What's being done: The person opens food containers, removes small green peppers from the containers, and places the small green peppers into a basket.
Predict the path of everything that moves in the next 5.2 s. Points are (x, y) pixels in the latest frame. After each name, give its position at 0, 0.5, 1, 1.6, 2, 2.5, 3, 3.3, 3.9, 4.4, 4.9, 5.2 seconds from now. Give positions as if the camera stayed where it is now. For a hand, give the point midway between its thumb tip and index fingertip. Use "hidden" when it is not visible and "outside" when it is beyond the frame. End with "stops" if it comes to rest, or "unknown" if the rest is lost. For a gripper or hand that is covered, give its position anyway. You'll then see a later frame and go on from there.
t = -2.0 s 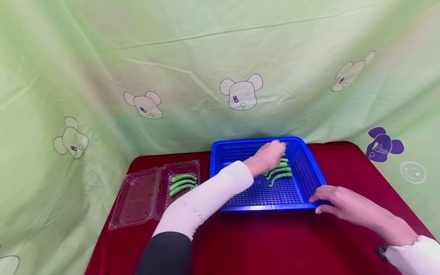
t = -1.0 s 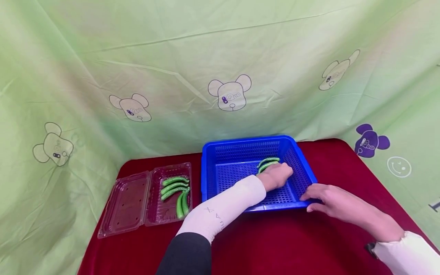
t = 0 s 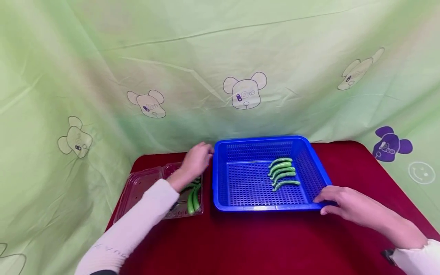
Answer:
small green pepper: (187, 176) (187, 176) (191, 175) (207, 146) (243, 136) (267, 155) (263, 165) (263, 165) (258, 166) stops
left hand: (217, 154) (183, 177) (186, 179) (210, 151) (247, 141) (265, 155) (264, 161) (264, 162) (253, 149) (185, 173) (182, 185) (184, 185)

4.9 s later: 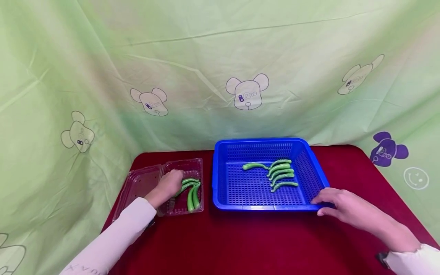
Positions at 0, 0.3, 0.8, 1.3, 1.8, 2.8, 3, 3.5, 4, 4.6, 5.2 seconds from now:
small green pepper: (188, 180) (189, 180) (188, 163) (224, 143) (260, 143) (264, 173) (265, 174) (254, 173) stops
small green pepper: (186, 186) (186, 186) (186, 186) (186, 186) (186, 186) (186, 186) (186, 186) (186, 186) (186, 186) (189, 184) (192, 160)
left hand: (182, 183) (184, 183) (185, 170) (228, 144) (261, 147) (264, 170) (264, 173) (248, 159) (186, 180) (186, 192) (193, 168)

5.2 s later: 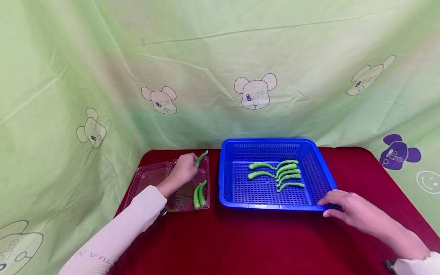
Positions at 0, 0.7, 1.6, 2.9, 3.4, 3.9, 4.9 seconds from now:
small green pepper: (200, 158) (246, 140) (269, 174) (264, 172) stops
small green pepper: (196, 196) (196, 196) (196, 196) (196, 196) (196, 196) (196, 188) (207, 140)
left hand: (200, 165) (248, 145) (266, 174) (236, 160) (193, 190) (195, 194) (209, 143)

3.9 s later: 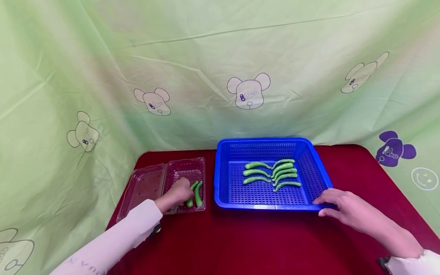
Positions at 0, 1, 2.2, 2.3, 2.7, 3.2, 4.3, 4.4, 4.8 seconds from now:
small green pepper: (191, 192) (201, 142) (264, 175) (267, 176) (268, 183) (268, 182) (257, 178) stops
left hand: (191, 196) (204, 144) (264, 173) (265, 177) (267, 181) (267, 182) (254, 165) (239, 159) (197, 185)

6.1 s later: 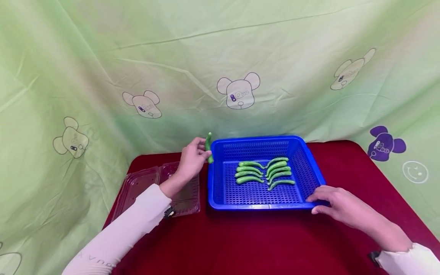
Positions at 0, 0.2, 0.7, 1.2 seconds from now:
small green pepper: (208, 147) (225, 146) (262, 159) (262, 181)
left hand: (213, 148) (229, 145) (261, 161) (258, 180)

